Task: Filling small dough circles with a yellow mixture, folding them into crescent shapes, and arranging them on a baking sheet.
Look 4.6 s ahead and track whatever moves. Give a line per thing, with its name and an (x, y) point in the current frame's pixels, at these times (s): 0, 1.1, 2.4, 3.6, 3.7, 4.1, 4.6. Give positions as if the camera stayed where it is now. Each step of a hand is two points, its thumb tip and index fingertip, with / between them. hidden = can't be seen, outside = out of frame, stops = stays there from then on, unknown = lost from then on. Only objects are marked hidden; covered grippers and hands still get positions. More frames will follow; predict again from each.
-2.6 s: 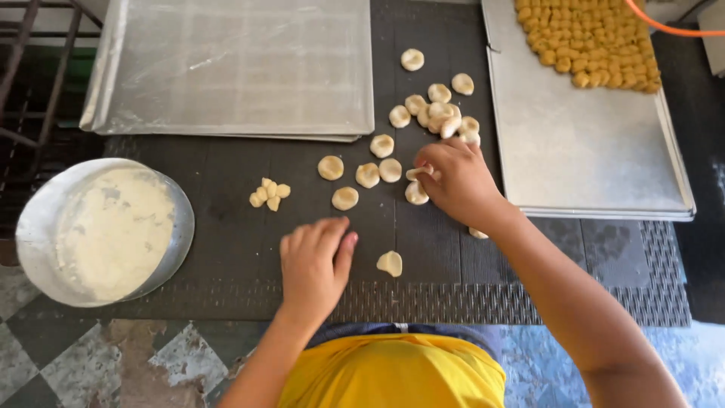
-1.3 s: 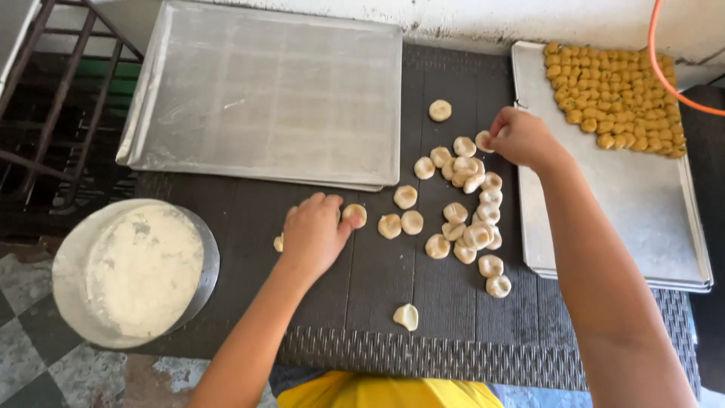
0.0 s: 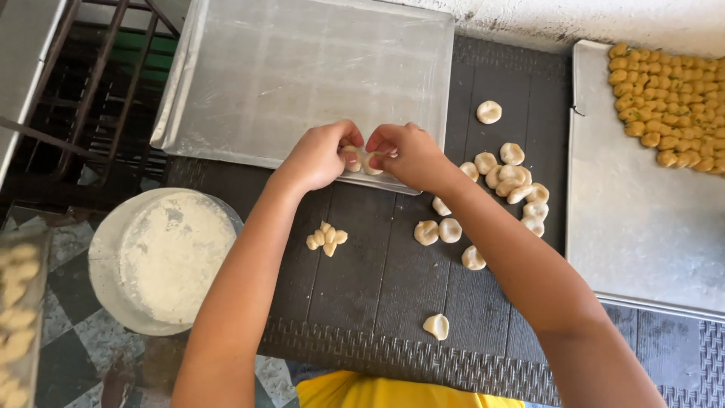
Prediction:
round dough disc: (374, 163) (416, 167) stops
round dough disc: (351, 159) (393, 163) stops
round dough disc: (488, 112) (524, 120) hidden (325, 151) stops
round dough disc: (442, 205) (442, 205) (305, 152) stops
round dough disc: (426, 232) (431, 210) (289, 138) (256, 141) stops
left hand: (357, 161)/(358, 147) (435, 211)/(442, 205) (306, 155)/(305, 137) (275, 164)/(287, 156) (338, 231)/(345, 223) (466, 229)/(448, 225) (454, 229)/(453, 220)
right hand: (372, 164)/(372, 152) (535, 116)/(519, 110) (327, 165)/(326, 147) (399, 135)/(386, 122) (473, 153)/(463, 136) (485, 171)/(489, 155) (498, 158)/(493, 150)

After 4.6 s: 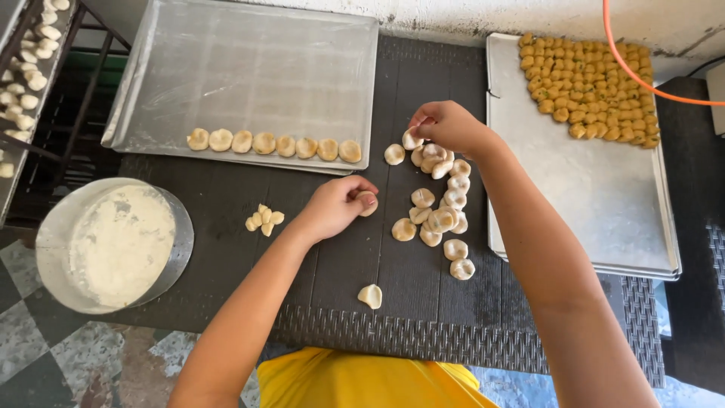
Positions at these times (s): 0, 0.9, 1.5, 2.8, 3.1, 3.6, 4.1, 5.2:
round dough disc: (367, 204) (228, 156) (132, 124) (152, 134) stops
round dough disc: (411, 139) hidden hidden hidden hidden hidden hidden (174, 134)
round dough disc: (394, 154) (236, 135) (110, 119) (136, 122) (116, 117) (135, 134) stops
round dough disc: hidden hidden hidden hidden hidden (186, 113) (364, 135) hidden
left hand: (374, 199)/(375, 192) (405, 155)/(394, 144) (134, 121)/(133, 110) (162, 129)/(156, 120) (133, 121)/(133, 110) (149, 136)/(138, 120) (179, 127)/(188, 115) (417, 146)/(413, 146)
right hand: (413, 133)/(411, 129) (439, 175)/(452, 168) (177, 127)/(175, 119) (173, 135)/(161, 119) (175, 127)/(166, 120) (183, 124)/(167, 95) (365, 135)/(364, 105) (435, 155)/(441, 147)

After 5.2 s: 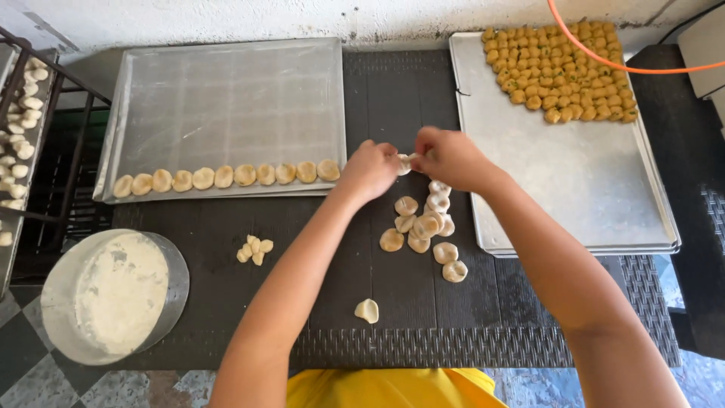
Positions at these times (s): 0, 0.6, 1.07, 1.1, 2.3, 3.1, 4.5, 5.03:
round dough disc: (402, 164) (306, 152) stops
round dough disc: hidden hidden (336, 130) (332, 128) (285, 154) stops
round dough disc: hidden (292, 139) (277, 134) (271, 137) (265, 155) stops
round dough disc: hidden hidden hidden hidden (418, 161) hidden (243, 158) hidden
round dough disc: hidden hidden hidden hidden hidden (431, 221) (228, 159) hidden
left hand: (395, 158)/(393, 158) (306, 150)/(310, 143) (284, 142)/(286, 133) (276, 141)/(279, 131) (385, 192)/(387, 188) (433, 235)/(416, 223) (234, 162)/(225, 150) (189, 159)/(186, 151)
right hand: (414, 164)/(420, 155) (323, 144)/(326, 129) (322, 141)/(322, 128) (321, 136)/(320, 122) (421, 160)/(417, 152) (449, 192)/(435, 180) (247, 162)/(248, 147) (206, 161)/(190, 138)

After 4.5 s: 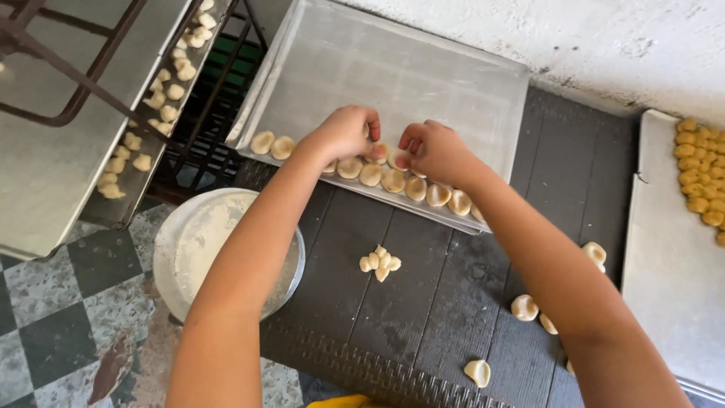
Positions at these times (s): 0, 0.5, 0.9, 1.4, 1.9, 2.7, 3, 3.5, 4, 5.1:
round dough disc: hidden hidden hidden hidden (585, 267) (594, 275) (558, 215) (315, 133) stops
round dough disc: hidden (590, 253) (590, 253) (590, 253) (592, 252) (622, 276) (597, 214) hidden hidden hidden
round dough disc: hidden hidden hidden hidden (522, 302) (522, 302) (525, 308) (456, 289) (371, 265) hidden
left hand: (383, 158)/(377, 142) (339, 139)/(337, 128) (327, 132)/(328, 130) (403, 312)/(404, 250) outside (557, 304)/(542, 290) (525, 322)/(532, 294) (514, 325)/(514, 318) (389, 285)/(390, 263) (285, 119)/(285, 105)
right hand: (398, 164)/(403, 149) (355, 147)/(348, 117) (353, 151)/(352, 127) (390, 184)/(383, 145) (589, 248)/(589, 232) (592, 280)/(596, 268) (558, 218)/(555, 200) (314, 137)/(314, 122) (313, 123)/(311, 110) (441, 194)/(414, 173)

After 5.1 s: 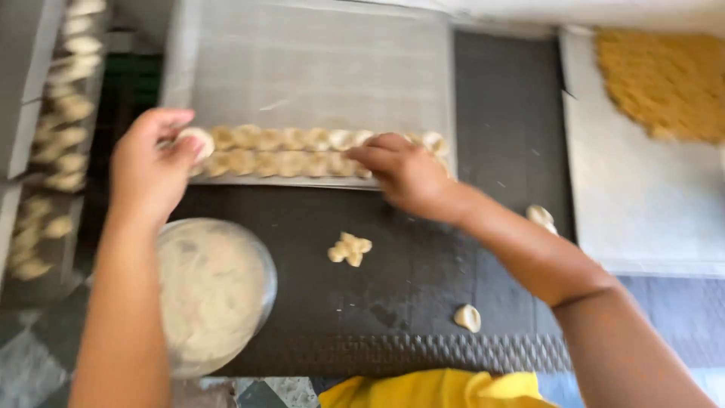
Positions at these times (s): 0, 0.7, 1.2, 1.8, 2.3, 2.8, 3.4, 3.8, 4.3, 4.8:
round dough disc: hidden hidden (567, 209) (474, 122) (429, 118) stops
round dough disc: hidden hidden (485, 197) (407, 115) stops
round dough disc: hidden hidden hidden (496, 108) (446, 104) (398, 113) (392, 116) stops
round dough disc: (195, 144) hidden hidden (395, 99) (397, 103) (371, 114) stops
round dough disc: hidden hidden hidden hidden hidden hidden hidden hidden (540, 242) (511, 229)
round dough disc: (548, 261) (548, 261) (548, 261) (548, 261) (548, 261) (548, 261) (548, 261) (548, 261) (585, 250) (578, 256)
left hand: (201, 136)/(196, 120) (544, 243)/(533, 229) (490, 189)/(483, 178) (414, 111)/(412, 97) (417, 117)/(411, 105) (370, 107)/(375, 102) (375, 117)/(376, 106) (540, 240)/(533, 226) (544, 226)/(536, 218) (512, 228)/(516, 220)
right hand: (385, 167)/(352, 154) (553, 225)/(555, 213) (571, 217)/(562, 197) (478, 121)/(468, 111) (430, 118)/(427, 95) (399, 107)/(395, 99) (403, 130)/(393, 109) (567, 255)/(562, 237) (580, 253)/(577, 238) (567, 287)/(565, 277)

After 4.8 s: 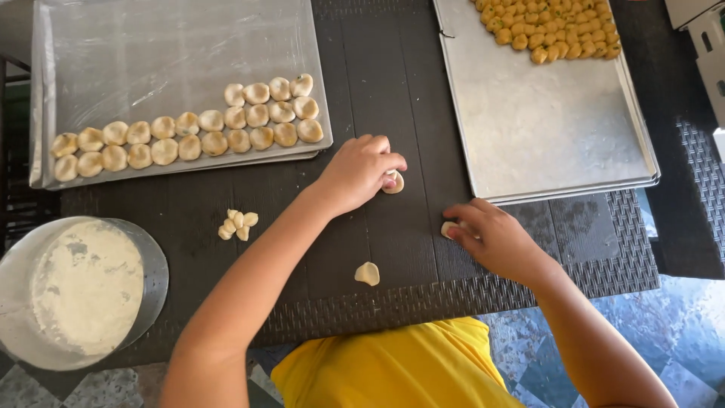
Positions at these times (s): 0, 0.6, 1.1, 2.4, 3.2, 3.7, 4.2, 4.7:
round dough disc: (450, 230) (436, 207) (428, 199) (210, 98) stops
round dough disc: (392, 182) (385, 182) (386, 180) (187, 102) stops
round dough disc: (455, 197) (450, 206) (448, 194) (157, 77) (161, 96) (163, 107) stops
round dough disc: hidden hidden (368, 162) (122, 96) (132, 106) (138, 112) stops
misshapen flat dough piece: (367, 273) (367, 273) (367, 273) (367, 273) (367, 273) (365, 277) (358, 277) (385, 223)
left hand: (393, 182)/(397, 173) (372, 184)/(373, 184) (386, 169)/(377, 165) (117, 90)/(125, 83) (68, 120)/(80, 100) (237, 230)/(232, 208) (256, 235)/(241, 225) (339, 205)/(337, 184)
right hand: (449, 230)/(450, 221) (430, 215)/(433, 201) (427, 196)/(426, 182) (156, 77)/(144, 65) (144, 165)/(139, 116) (362, 279)/(352, 263) (367, 282)/(362, 272) (397, 220)/(387, 211)

